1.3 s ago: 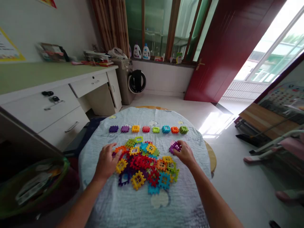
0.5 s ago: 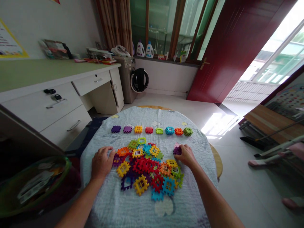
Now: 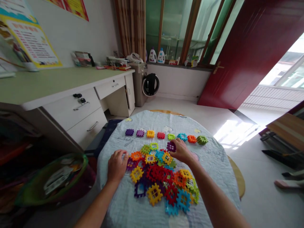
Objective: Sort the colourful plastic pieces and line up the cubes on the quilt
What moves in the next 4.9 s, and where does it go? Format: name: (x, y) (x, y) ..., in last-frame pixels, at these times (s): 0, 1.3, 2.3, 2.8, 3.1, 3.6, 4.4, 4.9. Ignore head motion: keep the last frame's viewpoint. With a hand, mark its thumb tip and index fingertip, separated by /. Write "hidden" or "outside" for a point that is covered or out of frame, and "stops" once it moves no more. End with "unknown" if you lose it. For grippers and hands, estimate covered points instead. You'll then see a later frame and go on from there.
purple window-pattern plastic piece: (171, 147) (141, 132) stops
left hand: (127, 153)/(127, 153) (125, 153)/(127, 154) (128, 160)/(130, 158) (129, 168)/(134, 161) (131, 167)/(135, 162) (127, 162)/(128, 156) (127, 163)/(127, 158) (127, 163)/(127, 159)
right hand: (171, 152)/(170, 144) (150, 137)/(151, 129) (189, 163)/(188, 163) (190, 164)/(188, 163) (190, 164)/(188, 163) (156, 183)/(152, 168) (179, 159)/(178, 157) (189, 158)/(189, 153)

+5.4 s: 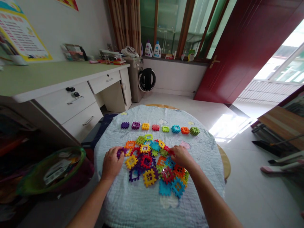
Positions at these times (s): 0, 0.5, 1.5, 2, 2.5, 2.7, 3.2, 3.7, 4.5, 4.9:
red plastic frame piece: (173, 155) (176, 154) (183, 153) (183, 149) (185, 150) (184, 149) (177, 140) (156, 126) stops
right hand: (173, 155)/(171, 156) (170, 154)/(169, 155) (184, 149)/(182, 145) (182, 149)/(183, 145) (187, 154)/(181, 145) (186, 153)/(180, 147) (178, 146)/(175, 140) (156, 130)/(156, 125) (155, 131)/(155, 125) (166, 137)/(164, 130)

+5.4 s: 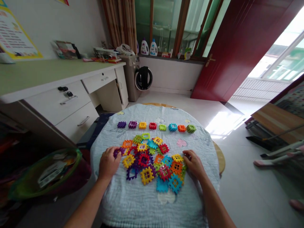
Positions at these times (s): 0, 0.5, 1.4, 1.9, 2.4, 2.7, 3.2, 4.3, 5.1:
yellow plastic piece: (158, 141) (158, 141) (158, 140) (178, 143) (178, 146) (178, 146) (179, 147) (156, 132) (142, 125)
yellow plastic piece: (177, 158) (177, 158) (177, 158) (177, 158) (177, 158) (177, 158) (179, 146) (155, 131) (142, 124)
right hand: (185, 157)/(182, 154) (184, 156)/(182, 156) (158, 145)/(157, 141) (179, 142)/(178, 140) (180, 161)/(174, 154) (178, 164)/(174, 154) (177, 148)/(180, 143) (155, 135)/(155, 128) (141, 129)/(142, 123)

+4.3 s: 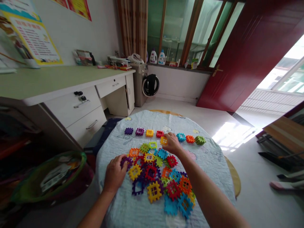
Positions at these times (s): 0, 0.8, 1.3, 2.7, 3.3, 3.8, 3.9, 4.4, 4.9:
yellow plastic piece: (164, 141) (149, 132) stops
yellow plastic piece: (163, 140) (149, 131) stops
orange window-pattern plastic piece: (185, 184) (185, 184) (185, 184) (189, 176) (191, 169) (193, 167) (194, 166) (196, 168) (196, 168)
light blue plastic piece: (162, 153) (162, 153) (162, 153) (162, 153) (162, 153) (162, 153) (162, 153) (162, 155) (170, 154)
right hand: (163, 145)/(163, 138) (148, 137)/(149, 131) (169, 143)/(168, 136) (188, 176)/(188, 170) (193, 166)/(190, 167) (190, 169)/(188, 170) (190, 170)/(187, 173) (163, 161)/(158, 151) (168, 171)/(164, 165)

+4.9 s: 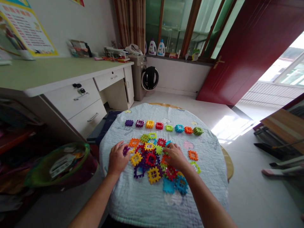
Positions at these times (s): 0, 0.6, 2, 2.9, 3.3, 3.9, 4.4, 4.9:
orange window-pattern plastic piece: (193, 155) (193, 155) (193, 155) (193, 155) (193, 154) (192, 153) (188, 129) (187, 129)
orange plastic piece: (165, 160) (166, 160) hidden (191, 145) (193, 152) (192, 152) (188, 128) (187, 129)
right hand: (167, 158)/(163, 153) (167, 163)/(164, 158) (179, 146)/(180, 146) (191, 150)/(188, 142) (194, 160)/(189, 151) (194, 157)/(191, 151) (190, 132)/(188, 126) (189, 132)/(187, 127)

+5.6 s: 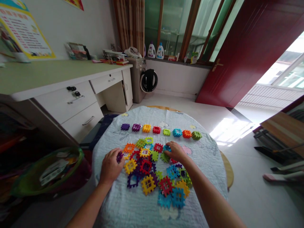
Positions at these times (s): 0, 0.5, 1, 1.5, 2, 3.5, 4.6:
light blue plastic piece: (167, 149) (184, 154) (185, 156) (185, 156) (185, 156) (185, 148) (176, 132)
light blue window-pattern plastic piece: (172, 172) (172, 172) (172, 172) (190, 154) (194, 158) (185, 147) (176, 131)
right hand: (166, 151)/(165, 147) (185, 153)/(183, 149) (178, 179)/(168, 172) (190, 156)/(189, 150) (193, 163)/(194, 155) (184, 152)/(184, 143) (179, 137)/(175, 127)

